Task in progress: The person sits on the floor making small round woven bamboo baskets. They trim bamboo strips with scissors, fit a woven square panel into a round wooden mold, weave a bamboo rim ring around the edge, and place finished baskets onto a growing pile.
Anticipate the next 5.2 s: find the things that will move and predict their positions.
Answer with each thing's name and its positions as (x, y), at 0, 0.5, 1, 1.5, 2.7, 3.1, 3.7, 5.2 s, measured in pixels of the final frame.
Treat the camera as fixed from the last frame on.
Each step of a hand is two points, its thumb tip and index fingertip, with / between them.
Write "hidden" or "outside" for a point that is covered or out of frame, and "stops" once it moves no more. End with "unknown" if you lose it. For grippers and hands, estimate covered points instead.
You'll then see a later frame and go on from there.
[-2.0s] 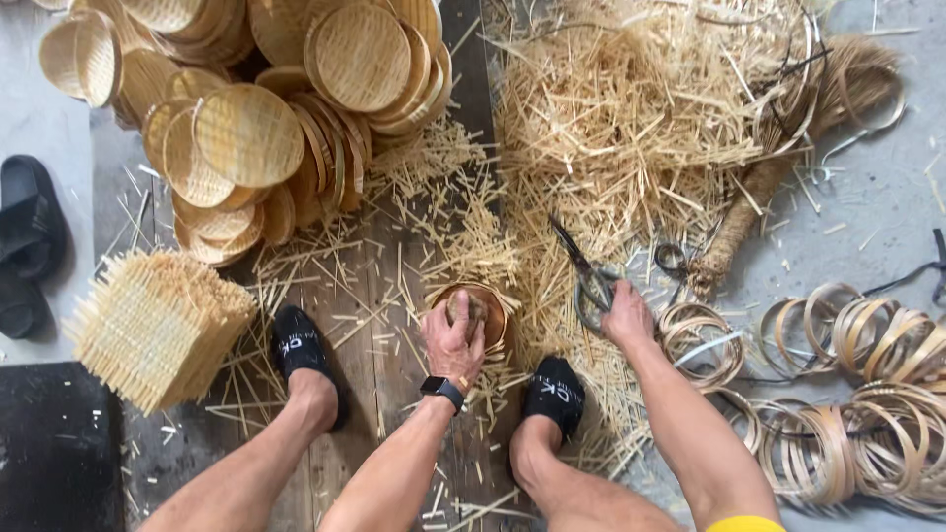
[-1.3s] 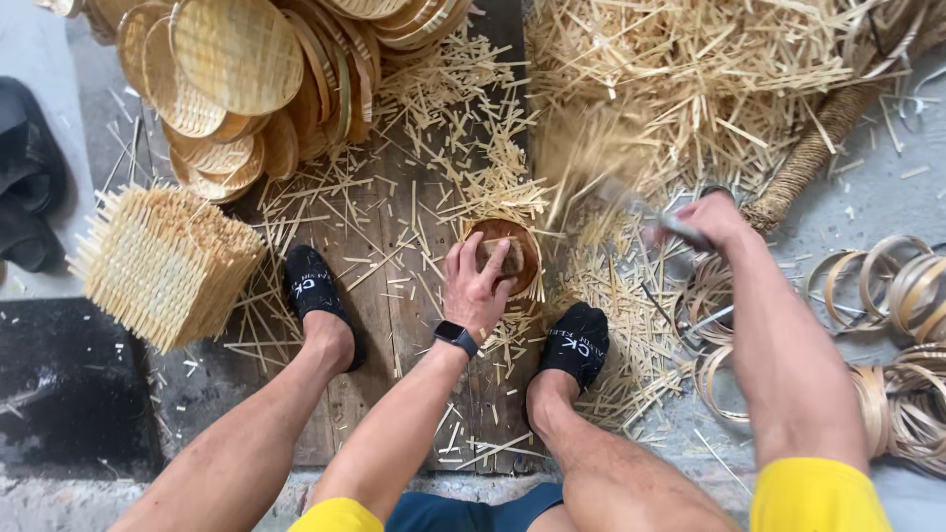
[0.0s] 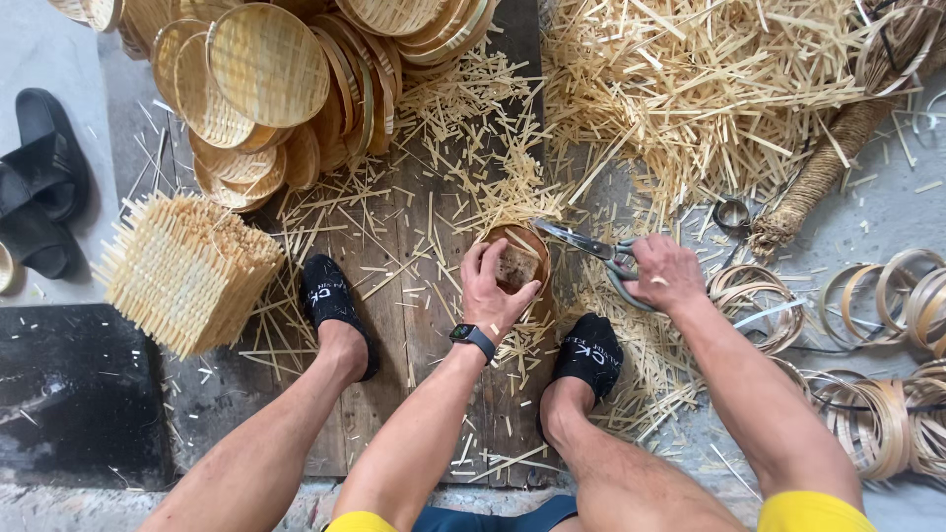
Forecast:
large metal scissors: (606, 253) (592, 257) (590, 262) (595, 262) (579, 261) (583, 262) (654, 235) (654, 235)
round wooden mold with handle: (514, 263) (513, 266) (512, 272) (508, 273) (504, 275) (501, 273) (522, 293) (518, 280)
round woven bamboo basket: (514, 259) (511, 262) (510, 268) (507, 268) (506, 272) (504, 271) (525, 278) (505, 266)
left hand: (532, 287)/(501, 241) (531, 292)/(502, 241) (519, 295)/(510, 247) (490, 302)/(519, 264) (498, 302)/(500, 246) (484, 298)/(522, 251) (507, 257)/(508, 250) (485, 286)/(490, 267)
right hand: (620, 270)/(644, 259) (605, 280)/(631, 254) (618, 264)/(628, 260) (620, 263)/(630, 258) (604, 273)/(619, 270) (613, 274)/(623, 277) (545, 270)/(545, 263) (559, 265)/(542, 278)

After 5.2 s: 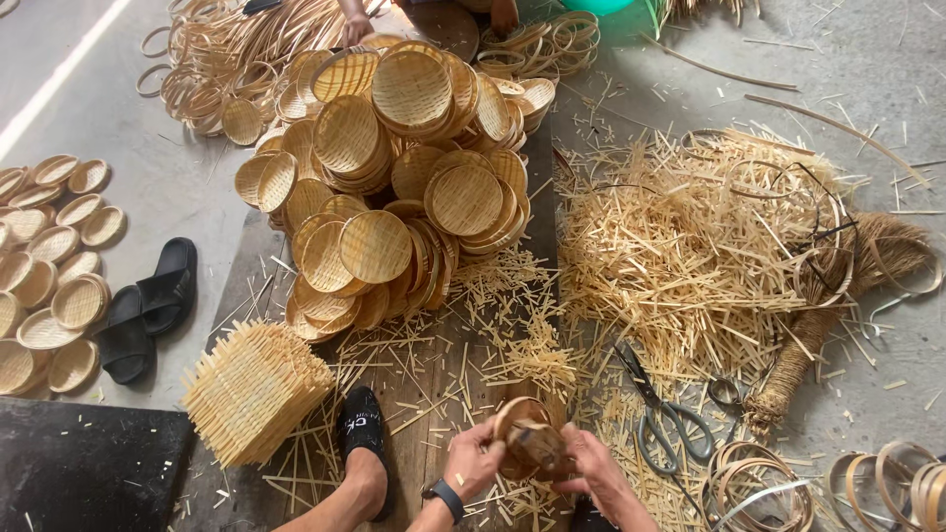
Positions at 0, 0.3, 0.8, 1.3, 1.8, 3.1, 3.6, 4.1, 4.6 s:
round wooden mold with handle: (532, 443) (546, 436) (563, 444) (592, 451) (550, 430) (542, 413) (536, 412) hidden hidden
round woven bamboo basket: (520, 426) (544, 421) (503, 429) (463, 262) (461, 204) stops
woven bamboo panel: hidden hidden hidden hidden hidden (275, 360) (181, 322) (519, 422) (483, 429)
left hand: (499, 445)/(505, 427) (531, 407)/(531, 405) (478, 382)/(476, 417) (414, 255)/(432, 256) (522, 415)/(528, 431) (314, 410)/(298, 383) (183, 356)/(186, 342) (510, 488)/(511, 451) (457, 449)/(449, 438)
right hand: (571, 430)/(555, 445) (540, 439)/(552, 440) (584, 445)/(557, 440) (614, 447)/(587, 452) (596, 426)/(563, 425) (576, 434)/(569, 443) (588, 426)/(584, 441) (559, 436)/(567, 436) (533, 440)/(542, 435)

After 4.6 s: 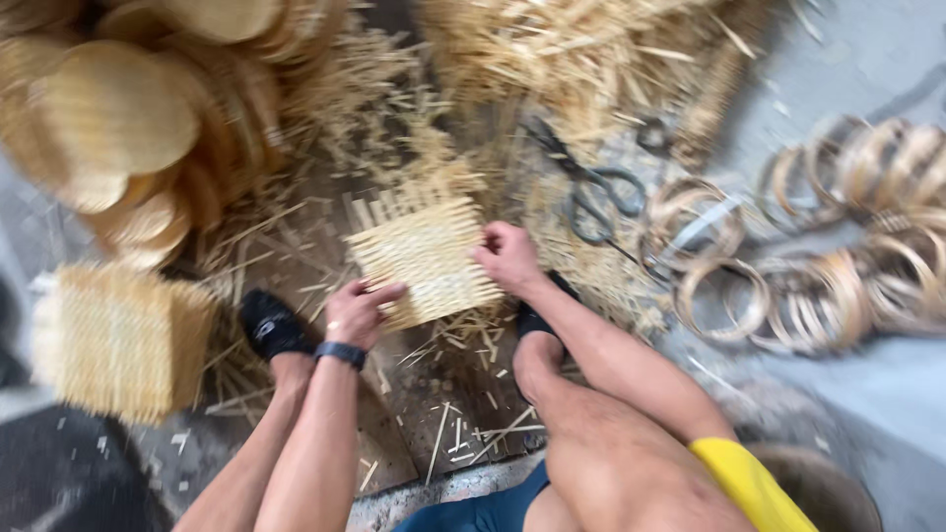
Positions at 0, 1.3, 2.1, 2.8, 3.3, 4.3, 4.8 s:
thin bamboo rim ring: hidden (517, 189) (381, 175) (444, 236) (416, 214) (416, 244) (428, 222)
left hand: (399, 289)/(388, 281) (471, 136)/(507, 195) (286, 176)/(325, 177) (366, 177)/(371, 207) (334, 187)/(357, 194) (374, 248)/(379, 251) (413, 228)/(412, 224)
right hand: (471, 250)/(479, 241) (546, 200)/(543, 183) (458, 124)/(437, 152) (463, 145)/(471, 186) (468, 188)/(460, 178) (468, 243)/(447, 236) (454, 196)/(457, 195)

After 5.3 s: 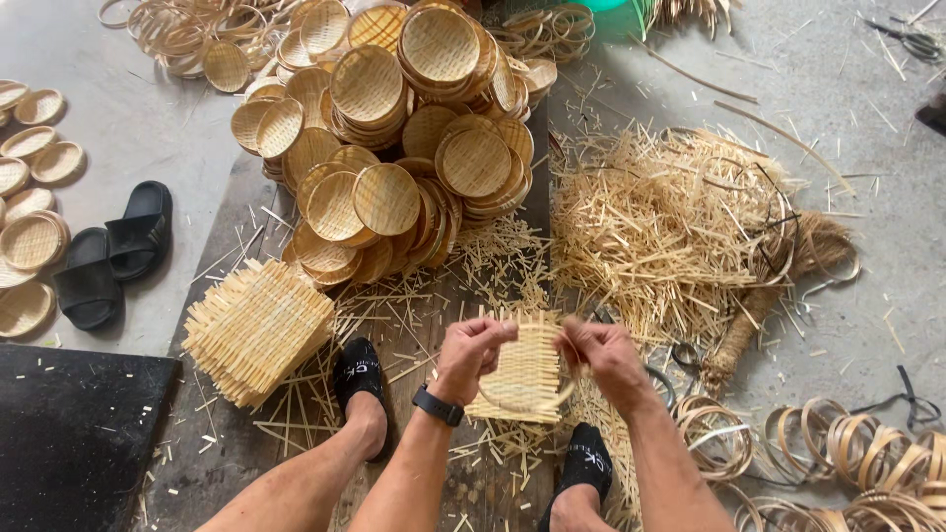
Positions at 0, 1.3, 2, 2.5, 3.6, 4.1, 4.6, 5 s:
thin bamboo rim ring: (523, 366) (504, 384) (504, 387) (501, 381) (495, 387) hidden hidden hidden
left hand: (508, 327)/(507, 338) (465, 369)/(464, 357) (466, 373)/(468, 366) (469, 357)/(471, 349) (465, 369)/(461, 363) (511, 352)/(516, 351) (522, 338)/(516, 341) (526, 350)/(526, 332)
right hand: (574, 326)/(562, 353) (537, 377)/(543, 372) (541, 380)/(543, 372) (535, 381)/(537, 367) (532, 370)/(535, 370) (497, 423)/(495, 443) (530, 355)/(535, 359) (561, 334)/(565, 340)

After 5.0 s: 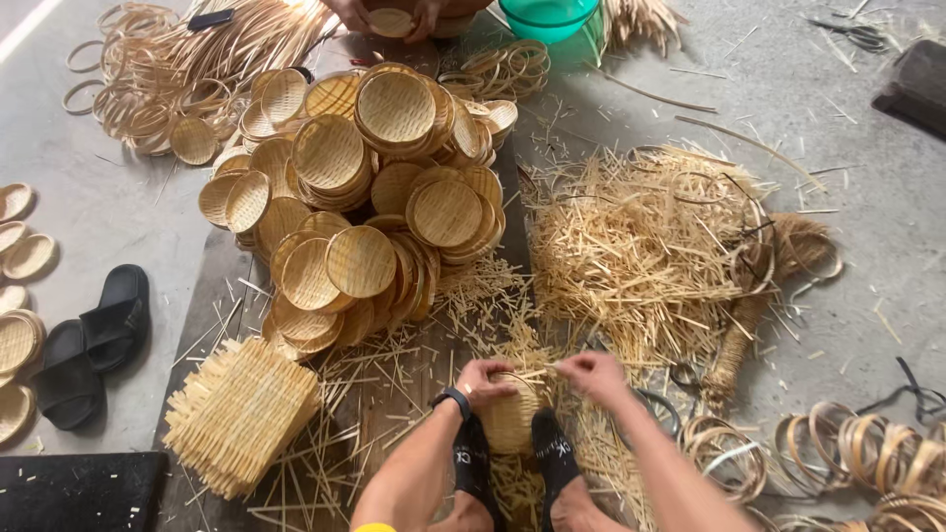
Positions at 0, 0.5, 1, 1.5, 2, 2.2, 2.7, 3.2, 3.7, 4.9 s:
large metal scissors: (650, 405) (621, 394) (622, 411) (599, 436) (587, 418) (586, 419) (587, 421) (570, 416) (566, 414) (575, 415)
round wooden mold with handle: hidden (492, 419) (496, 407) (506, 414) (517, 417) (516, 419) (507, 417) (509, 422) stops
woven bamboo panel: (511, 411) (500, 409) (507, 389) (517, 394) (523, 400) (525, 405) (513, 399) (513, 407) (508, 407) (511, 415)
left hand: (523, 387)/(521, 368) (487, 462)/(495, 458) (509, 427)/(512, 393) (526, 440)/(501, 403) (536, 446)/(523, 407) (520, 448)/(522, 411) (518, 447)/(500, 394) (496, 448)/(516, 410) (513, 455)/(525, 422) (485, 455)/(521, 418)
right hand: (555, 367)/(560, 371) (631, 423)/(639, 425) (625, 448)/(635, 432) (597, 463)/(620, 439) (598, 437)/(621, 425) (610, 429)/(620, 424) (600, 435)/(615, 423) (588, 439)/(607, 421) (591, 433)/(602, 422) (593, 434)/(605, 430)

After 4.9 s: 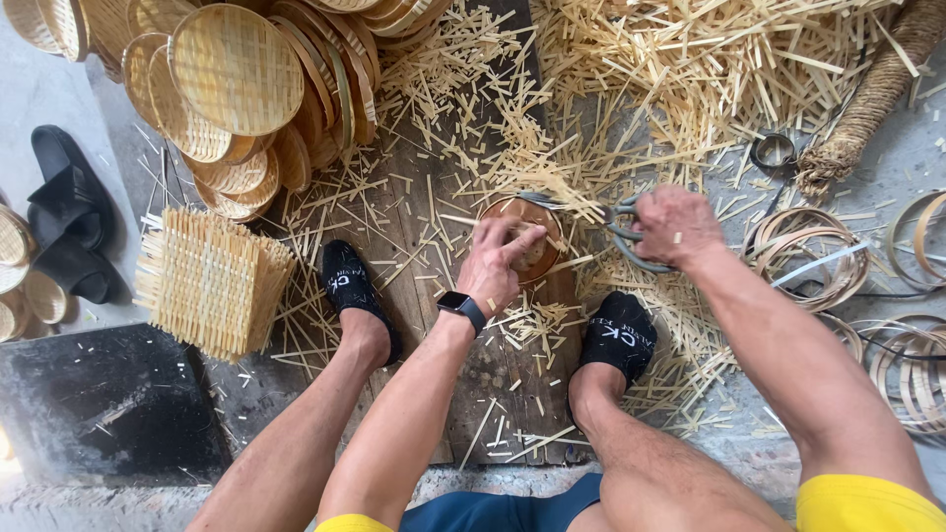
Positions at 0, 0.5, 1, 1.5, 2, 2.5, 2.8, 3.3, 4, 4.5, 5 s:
large metal scissors: (609, 219) (618, 215) (669, 182) stops
round wooden mold with handle: (520, 239) (522, 243) (531, 260) (534, 265) (547, 255) (558, 244) (569, 247) (609, 238) (546, 229) (539, 229) (539, 229)
woven bamboo panel: (522, 236) (522, 241) (532, 255) (536, 261) (543, 254) (539, 228) (550, 233) (416, 58) outside stops
woven bamboo panel: hidden hidden hidden hidden hidden hidden hidden hidden (208, 259) (200, 247) (221, 244)
left hand: (502, 272)/(541, 229) (495, 273)/(543, 246) (508, 232)/(501, 216) (512, 238)/(504, 226) (515, 273)/(522, 269) (520, 257)/(524, 244) (560, 228)/(563, 222) (358, 107)/(391, 96) (345, 221)/(343, 188) (236, 256)/(230, 246) (278, 244)/(255, 231)
right hand: (637, 228)/(653, 221) (655, 225)/(670, 227) (578, 247)/(583, 228) (560, 243)/(566, 239) (582, 267)/(583, 262) (600, 242)/(584, 246) (559, 263)/(568, 256) (624, 238)/(607, 236) (574, 239)/(568, 225) (596, 233)/(590, 233) (608, 231)/(598, 231)

